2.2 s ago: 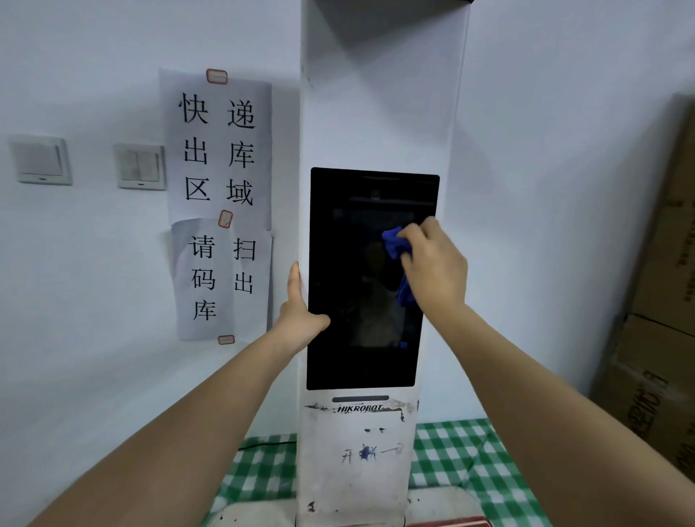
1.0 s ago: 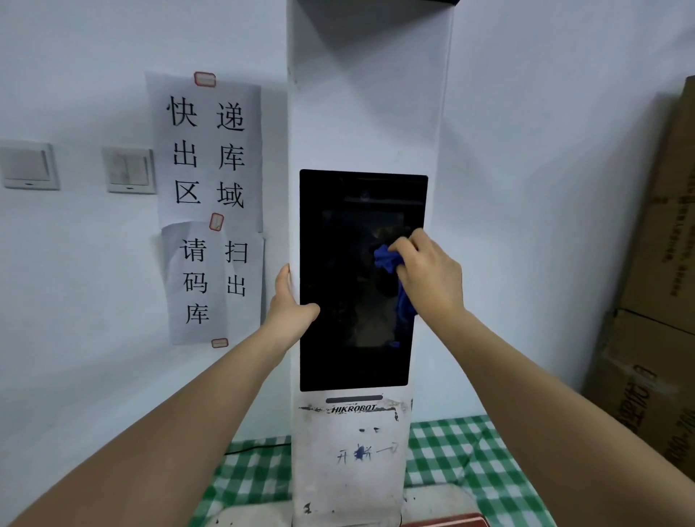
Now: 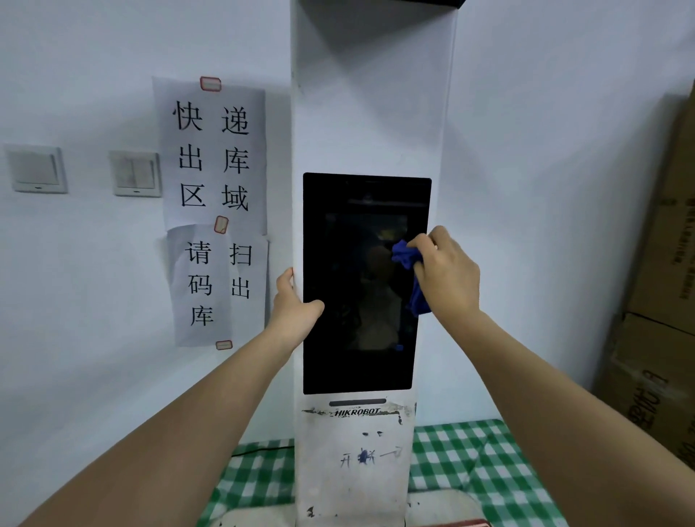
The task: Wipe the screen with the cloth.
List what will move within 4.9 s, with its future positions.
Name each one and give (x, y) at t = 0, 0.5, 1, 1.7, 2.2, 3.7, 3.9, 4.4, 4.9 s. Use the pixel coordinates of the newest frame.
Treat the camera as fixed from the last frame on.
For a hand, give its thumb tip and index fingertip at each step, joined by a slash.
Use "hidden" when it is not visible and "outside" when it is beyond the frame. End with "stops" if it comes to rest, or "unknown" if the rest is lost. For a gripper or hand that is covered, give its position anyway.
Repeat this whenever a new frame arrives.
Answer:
blue cloth: (407, 259) (411, 266) (416, 267) (414, 256) (413, 272) (394, 293) (364, 301) (353, 294) (345, 291)
left hand: (320, 303)/(291, 266) (319, 302)/(293, 266) (320, 303)/(291, 267) (320, 303)/(292, 267) (319, 311)/(292, 268) (317, 314)/(291, 268) (317, 312)/(289, 267) (310, 315)/(292, 271) (312, 320)/(292, 270)
right hand: (428, 262)/(422, 252) (434, 271)/(427, 263) (439, 270)/(430, 261) (436, 263)/(428, 251) (431, 282)/(421, 268) (396, 298)/(402, 288) (371, 305)/(372, 294) (358, 301)/(360, 285) (350, 298)/(354, 284)

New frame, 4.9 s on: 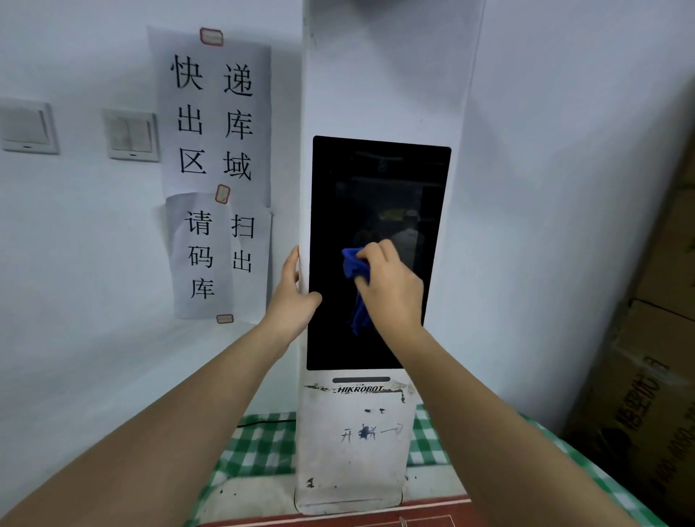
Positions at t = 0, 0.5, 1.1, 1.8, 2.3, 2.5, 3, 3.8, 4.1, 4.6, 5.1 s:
blue cloth: (354, 266) (335, 267) (332, 251) (307, 275) (309, 281) (305, 299) (308, 305) (318, 296) (335, 281) (338, 285) (348, 301)
left hand: (319, 294)/(299, 242) (316, 306)/(298, 263) (310, 315)/(299, 262) (308, 318)/(299, 263) (311, 319)/(298, 263) (311, 320)/(296, 265) (310, 331)/(297, 276) (315, 333)/(298, 274) (317, 334)/(300, 275) (318, 326)/(300, 276) (341, 311)/(295, 262)
right hand: (359, 273)/(364, 259) (346, 274)/(347, 260) (338, 260)/(343, 243) (320, 287)/(318, 270) (326, 294)/(320, 278) (328, 307)/(320, 294) (333, 315)/(324, 300) (340, 308)/(333, 293) (353, 291)/(349, 278) (358, 294)/(353, 282) (364, 316)/(360, 302)

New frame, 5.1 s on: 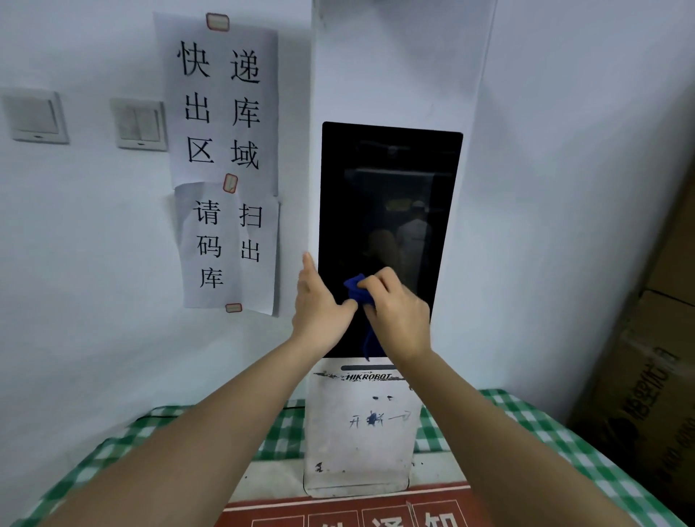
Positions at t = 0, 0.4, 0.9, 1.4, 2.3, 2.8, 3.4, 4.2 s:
blue cloth: (357, 289) (364, 289) (357, 279) (365, 284) (391, 253) (407, 269) (412, 278) (422, 277)
right hand: (373, 304)/(370, 290) (383, 306)/(378, 292) (376, 296)/(371, 282) (386, 298)/(378, 284) (410, 262)/(402, 250) (423, 279)/(417, 267) (430, 290)/(423, 278) (447, 286)/(437, 276)

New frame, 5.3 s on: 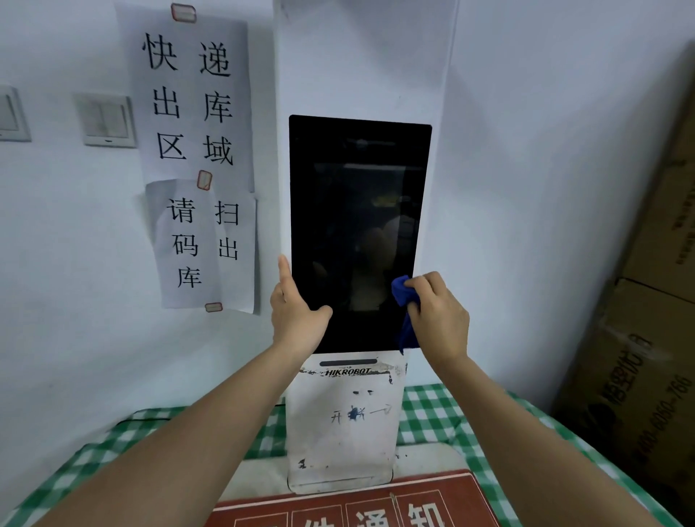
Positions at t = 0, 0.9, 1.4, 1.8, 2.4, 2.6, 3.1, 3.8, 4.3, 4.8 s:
blue cloth: (403, 293) (338, 301) (319, 304) (317, 294) (305, 307) (320, 277) (301, 289) (288, 324) (298, 335) (310, 329)
left hand: (322, 310)/(277, 253) (301, 313)/(278, 256) (298, 321)/(278, 266) (296, 322)/(279, 264) (294, 324)/(280, 267) (294, 326)/(280, 266) (295, 327)/(281, 273) (291, 336)/(281, 287) (293, 340)/(280, 287) (296, 337)/(280, 288)
right hand: (419, 302)/(411, 289) (350, 312)/(346, 299) (334, 315)/(329, 302) (327, 305)/(324, 291) (324, 313)/(314, 300) (334, 287)/(329, 271) (321, 297)/(312, 284) (317, 338)/(303, 325) (330, 338)/(314, 331) (339, 331)/(326, 325)

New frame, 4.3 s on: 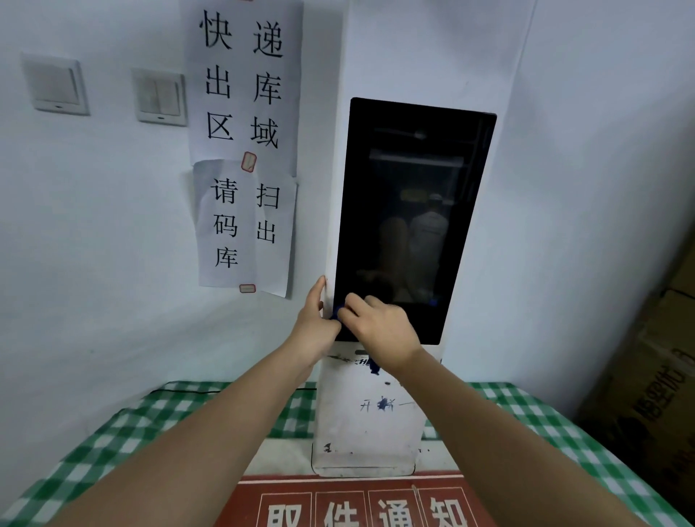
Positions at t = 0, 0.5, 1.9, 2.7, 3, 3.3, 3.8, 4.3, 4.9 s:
blue cloth: (339, 322) (350, 317) (393, 315) (418, 325) (432, 295) (426, 319) (434, 328) (432, 329) (429, 332)
left hand: (335, 326)/(324, 273) (338, 324)/(323, 273) (357, 317)/(317, 277) (359, 316)/(317, 276) (368, 314)/(319, 279) (369, 317)/(319, 281) (369, 319)/(320, 280) (353, 324)/(318, 280) (341, 323)/(320, 281)
right hand: (370, 327)/(355, 319) (379, 321)/(367, 314) (420, 326)/(411, 313) (445, 349)/(432, 323) (455, 309)/(447, 298) (454, 337)/(444, 322) (457, 344)/(450, 332) (449, 346)/(443, 332) (444, 343)/(437, 331)

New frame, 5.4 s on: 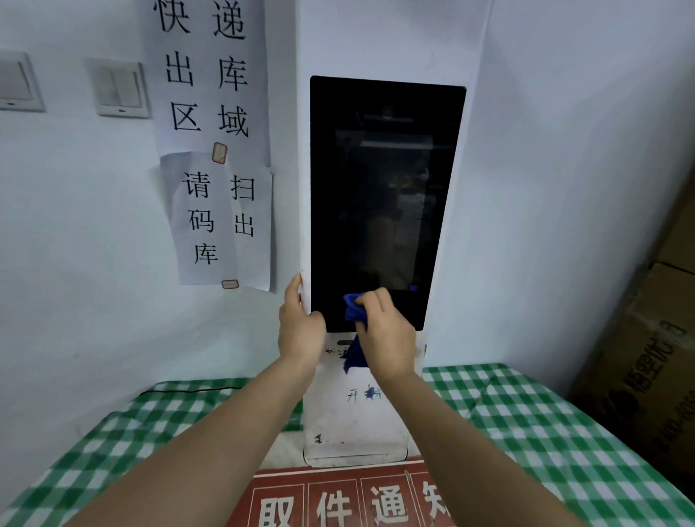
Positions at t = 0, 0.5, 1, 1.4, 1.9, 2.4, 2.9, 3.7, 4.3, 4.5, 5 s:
blue cloth: (355, 311) (333, 311) (324, 312) (324, 309) (325, 303) (321, 307) (332, 307) (356, 333) (371, 328) (390, 292) (403, 307)
left hand: (318, 309)/(296, 272) (313, 308)/(299, 271) (304, 319)/(299, 288) (310, 323)/(301, 288) (307, 327)/(300, 291) (309, 334)/(298, 302) (311, 333)/(301, 301) (324, 335)/(306, 302) (330, 330)/(307, 303) (336, 325)/(298, 300) (340, 323)/(297, 301)
right hand: (361, 325)/(362, 311) (343, 326)/(341, 309) (335, 325)/(333, 308) (334, 322)/(333, 302) (336, 313)/(334, 295) (342, 318)/(333, 304) (359, 315)/(347, 302) (386, 343)/(368, 330) (402, 341)/(385, 325) (414, 306)/(405, 294) (428, 326)/(418, 308)

